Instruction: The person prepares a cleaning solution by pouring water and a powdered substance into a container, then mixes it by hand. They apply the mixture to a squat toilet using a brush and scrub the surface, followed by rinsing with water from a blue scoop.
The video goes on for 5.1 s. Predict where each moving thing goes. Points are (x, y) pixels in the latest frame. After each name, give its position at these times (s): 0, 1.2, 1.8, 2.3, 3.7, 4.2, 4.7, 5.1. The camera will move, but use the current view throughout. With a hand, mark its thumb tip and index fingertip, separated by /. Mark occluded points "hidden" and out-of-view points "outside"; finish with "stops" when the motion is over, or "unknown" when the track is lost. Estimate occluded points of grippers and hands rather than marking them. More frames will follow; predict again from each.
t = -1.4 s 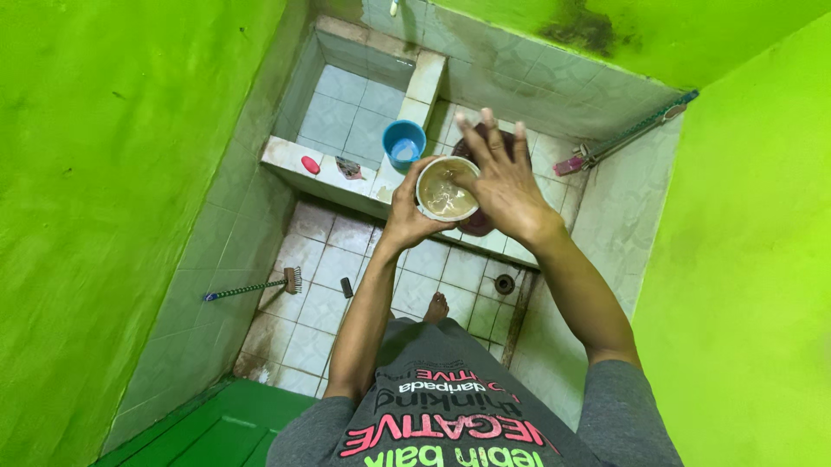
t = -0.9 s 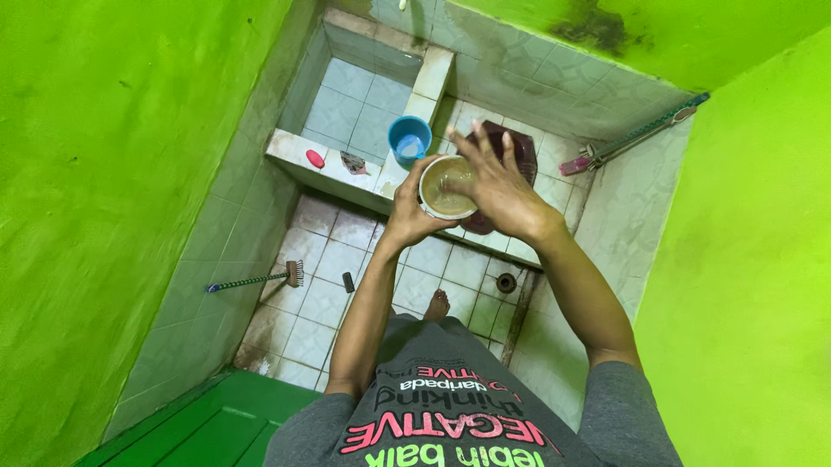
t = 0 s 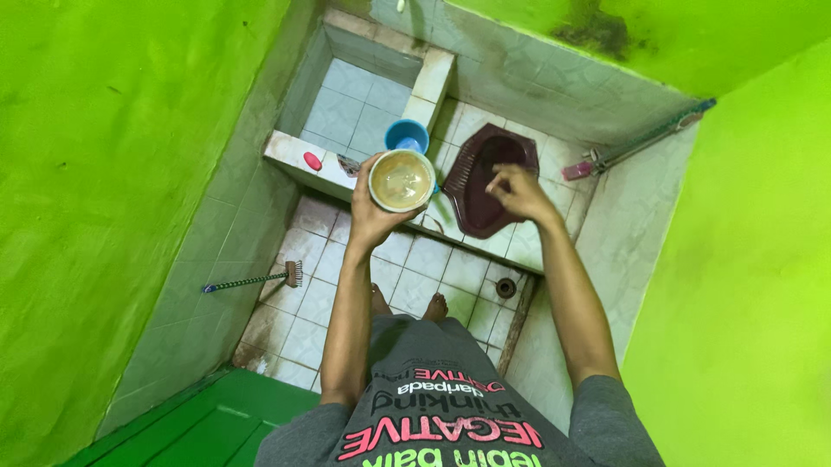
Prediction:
white plastic cup: (401, 180) (287, 111) (277, 117) (361, 105) (417, 141) (410, 141) (357, 134) (305, 117)
blue water scoop: (406, 137) (355, 105) (341, 99) (437, 128) (541, 166) (543, 115) (484, 73) (405, 31)
left hand: (425, 206)/(389, 153) (316, 129)/(270, 90) (306, 135)/(260, 96) (384, 130)/(349, 82) (441, 166)/(406, 115) (434, 165)/(397, 115) (385, 154)/(339, 111) (336, 137)/(288, 95)
right hand: (489, 190)/(489, 186) (382, 152)/(383, 148) (365, 128)/(367, 127) (463, 178)/(458, 180) (524, 197)/(530, 197) (526, 178)/(531, 176) (475, 133)/(478, 129) (419, 88)/(420, 92)

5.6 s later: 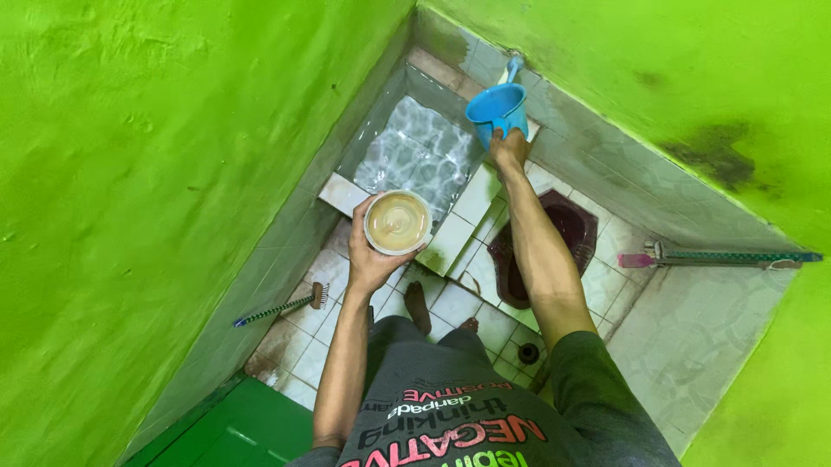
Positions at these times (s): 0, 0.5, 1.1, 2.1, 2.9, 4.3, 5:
white plastic cup: (396, 222) (393, 211) (397, 218) (436, 179) (431, 182) (414, 179) (411, 174)
blue water scoop: (497, 113) (481, 182) (481, 197) stops
left hand: (423, 247)/(382, 195) (419, 236)/(380, 185) (421, 243)/(385, 191) (464, 202)/(421, 154) (455, 204)/(416, 158) (442, 196)/(400, 155) (440, 194)/(395, 151)
right hand: (498, 128)/(504, 137) (490, 199)/(486, 203) (480, 222)/(477, 223) (523, 87)/(528, 77) (500, 81)/(509, 76) (515, 84)/(513, 79) (513, 88)/(510, 80)

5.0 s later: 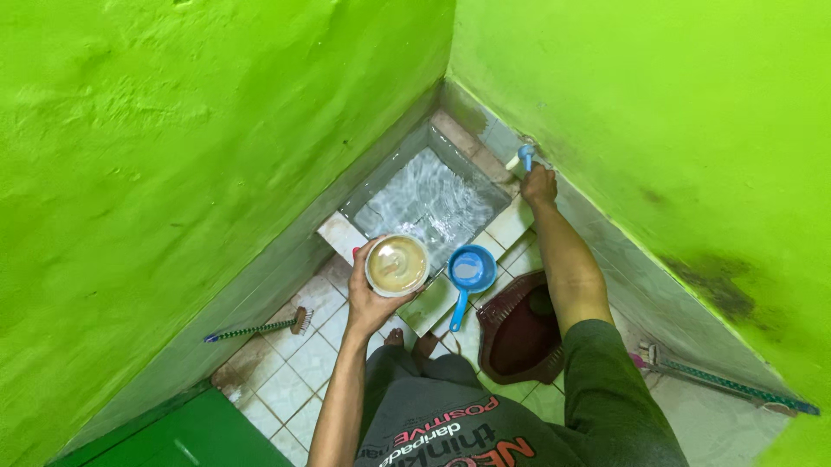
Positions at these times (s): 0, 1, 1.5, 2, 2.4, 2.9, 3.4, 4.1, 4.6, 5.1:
white plastic cup: (396, 265) (500, 349) (585, 420) (605, 430) (630, 449) (648, 450) (605, 444) (601, 377) (624, 417) (640, 392)
left hand: (422, 289)/(384, 239) (501, 382)/(504, 326) (527, 405)/(527, 362) (518, 400)/(523, 380) (516, 403)/(521, 383) (504, 402)/(509, 382) (501, 402)/(503, 380) (472, 390)/(473, 368) (495, 400)/(497, 377) (472, 395)/(472, 375)
right hand: (527, 175)/(526, 165) (523, 366)/(520, 350) (599, 438)/(596, 434) (616, 446)/(618, 440) (637, 466)/(640, 458) (656, 464)/(656, 466) (617, 455)/(623, 451) (611, 390)/(616, 384) (634, 421)/(645, 429) (650, 407)/(664, 402)

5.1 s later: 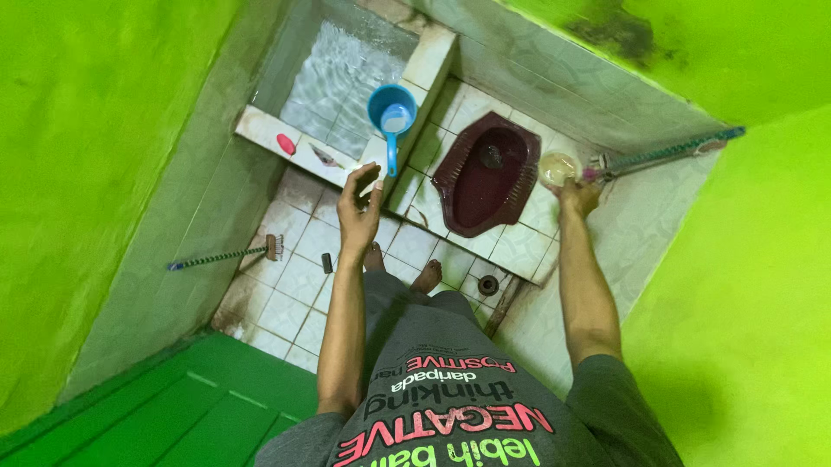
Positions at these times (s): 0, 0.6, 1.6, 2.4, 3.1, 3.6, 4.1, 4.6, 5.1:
white plastic cup: (558, 170) (391, 172) (354, 186) hidden hidden hidden hidden (343, 202) (343, 202)
scrub brush with green striped handle: (229, 256) (229, 256) (229, 256) (229, 256) (229, 256) (229, 256) (229, 256) (203, 284) (249, 234)
left hand: (381, 183)/(375, 164) (276, 213)/(264, 199) (126, 295)/(106, 285) (30, 362)/outside (54, 414)/(24, 423) (56, 453)/(29, 464) (135, 394)/(104, 416) (168, 305)/(150, 299) (210, 259)/(209, 243)
right hand: (569, 178)/(581, 171) (406, 175)/(406, 167) (349, 180)/(355, 171) (179, 164)/(164, 144) (178, 205)/(161, 195) (118, 240)/(99, 234) (121, 243)/(104, 232) (175, 198)/(164, 182) (210, 247)/(182, 214)

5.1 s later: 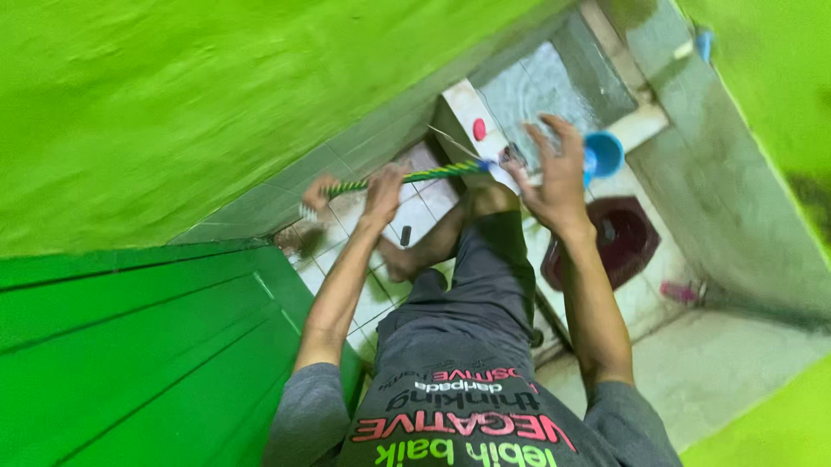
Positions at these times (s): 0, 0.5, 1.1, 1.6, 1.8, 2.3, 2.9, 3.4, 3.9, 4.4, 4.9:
scrub brush with green striped handle: (393, 179) (560, 217) (681, 287) (688, 320) (703, 301) (664, 321) (683, 308) (705, 294) (665, 303) (655, 255) (684, 223)
left hand: (400, 179)/(407, 166) (527, 242)/(549, 232) (592, 272)/(610, 252) (605, 256)/(619, 239) (609, 257)/(623, 240) (612, 250)/(623, 234) (617, 248)/(632, 226) (611, 249)/(625, 227) (618, 241)/(628, 219) (600, 232)/(611, 209) (589, 225)/(598, 201)
right hand: (510, 169)/(523, 131) (576, 287)/(591, 276) (607, 314)/(606, 317) (590, 330)/(593, 333) (606, 314)/(605, 317) (566, 348)/(570, 351) (577, 332)/(582, 333) (608, 314)/(612, 315) (559, 334)/(564, 330) (555, 296)/(560, 289) (582, 253)/(581, 255)

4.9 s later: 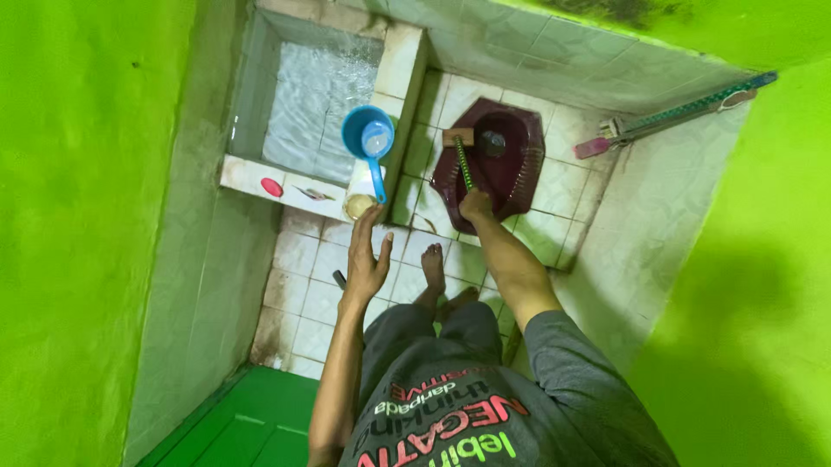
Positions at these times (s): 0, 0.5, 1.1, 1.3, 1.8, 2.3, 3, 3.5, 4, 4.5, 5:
scrub brush with green striped handle: (464, 163) (466, 198) (471, 213) (475, 243) (470, 246) (484, 233) (497, 246) (508, 241) (511, 235) (518, 220) (499, 231)
left hand: (388, 237)/(378, 208) (395, 231)/(386, 203) (394, 235)/(386, 210) (403, 241)/(393, 217) (407, 263)/(398, 238) (396, 281)/(385, 257) (412, 272)/(406, 248) (451, 260)/(447, 234) (506, 266)/(505, 271) (518, 278)/(516, 273) (501, 274)/(505, 275)
right hand: (462, 194)/(467, 192) (463, 235)/(473, 227) (486, 258)/(488, 240) (490, 286)/(491, 264) (486, 285)/(488, 266) (491, 263)/(495, 258) (496, 282)/(501, 280) (522, 267)/(516, 280) (506, 294)/(523, 279) (504, 298)/(525, 278) (500, 282)/(501, 279)

